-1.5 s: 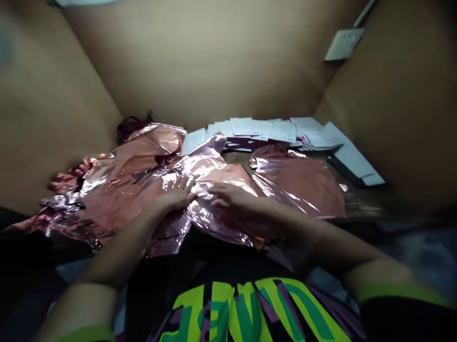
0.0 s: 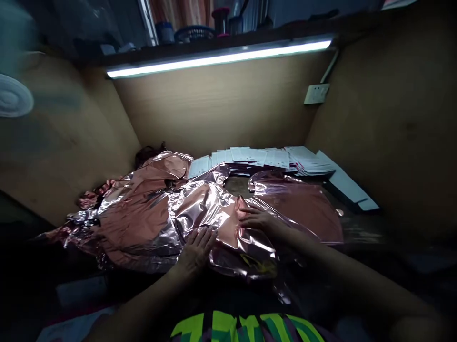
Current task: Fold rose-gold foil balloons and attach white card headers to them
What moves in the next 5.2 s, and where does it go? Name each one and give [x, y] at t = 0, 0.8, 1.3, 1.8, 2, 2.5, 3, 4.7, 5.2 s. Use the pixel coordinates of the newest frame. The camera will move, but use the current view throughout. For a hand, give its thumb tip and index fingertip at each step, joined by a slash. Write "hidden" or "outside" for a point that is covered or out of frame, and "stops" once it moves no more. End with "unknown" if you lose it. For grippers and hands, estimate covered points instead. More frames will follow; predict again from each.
rose-gold foil balloon: [220, 223] [251, 225] [250, 221] [250, 216] [250, 223] [245, 213] [245, 213] [251, 221] [253, 213]
left hand: [205, 246]/[217, 231] [220, 246]/[231, 232] [231, 211]/[229, 194] [229, 191]/[225, 179] [231, 194]/[224, 179] [224, 227]/[214, 208] unknown
right hand: [246, 223]/[239, 223] [286, 234]/[276, 234] [276, 226]/[271, 230] [272, 223]/[276, 230] [270, 220]/[277, 226] [258, 207]/[271, 218] [270, 218]/[268, 214] [275, 241]/[265, 236] [283, 216]/[285, 221]

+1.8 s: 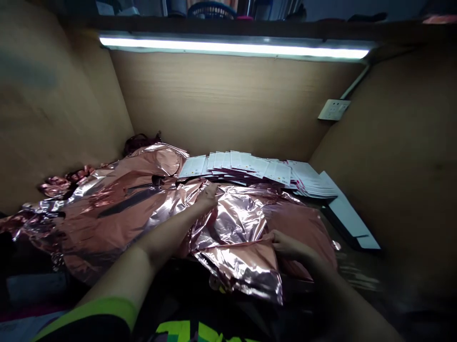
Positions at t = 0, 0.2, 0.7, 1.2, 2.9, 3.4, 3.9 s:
rose-gold foil balloon: [239, 233] [237, 241] [234, 229] [234, 228] [239, 241] [243, 231] [233, 244]
left hand: [221, 199]/[219, 185] [222, 203]/[218, 185] [208, 241]/[201, 217] unknown
right hand: [263, 248]/[265, 256] [260, 245]/[267, 252] [249, 226]/[262, 240] [260, 240]/[258, 233] [262, 271]/[251, 262] [275, 240]/[276, 245] unknown

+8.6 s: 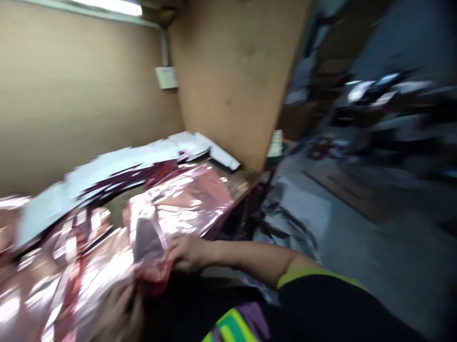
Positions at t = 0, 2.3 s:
rose-gold foil balloon: [149, 264] [151, 252]
right hand: [167, 271]/[166, 270] [156, 257]/[150, 261]

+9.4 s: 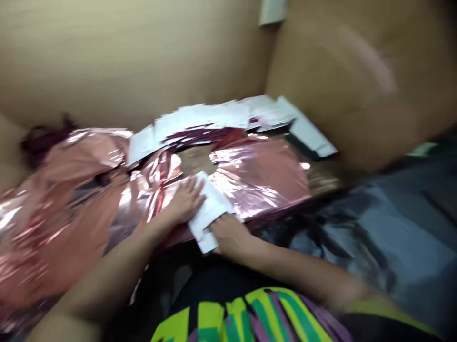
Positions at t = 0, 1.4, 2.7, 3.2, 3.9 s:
white card sleeve with hang tab: [208, 209] [200, 210] [205, 207] [203, 209] [197, 201]
right hand: [205, 250]/[200, 233] [218, 217]/[208, 202] [225, 245]/[240, 239] [230, 239]/[229, 225] [205, 244]/[200, 223]

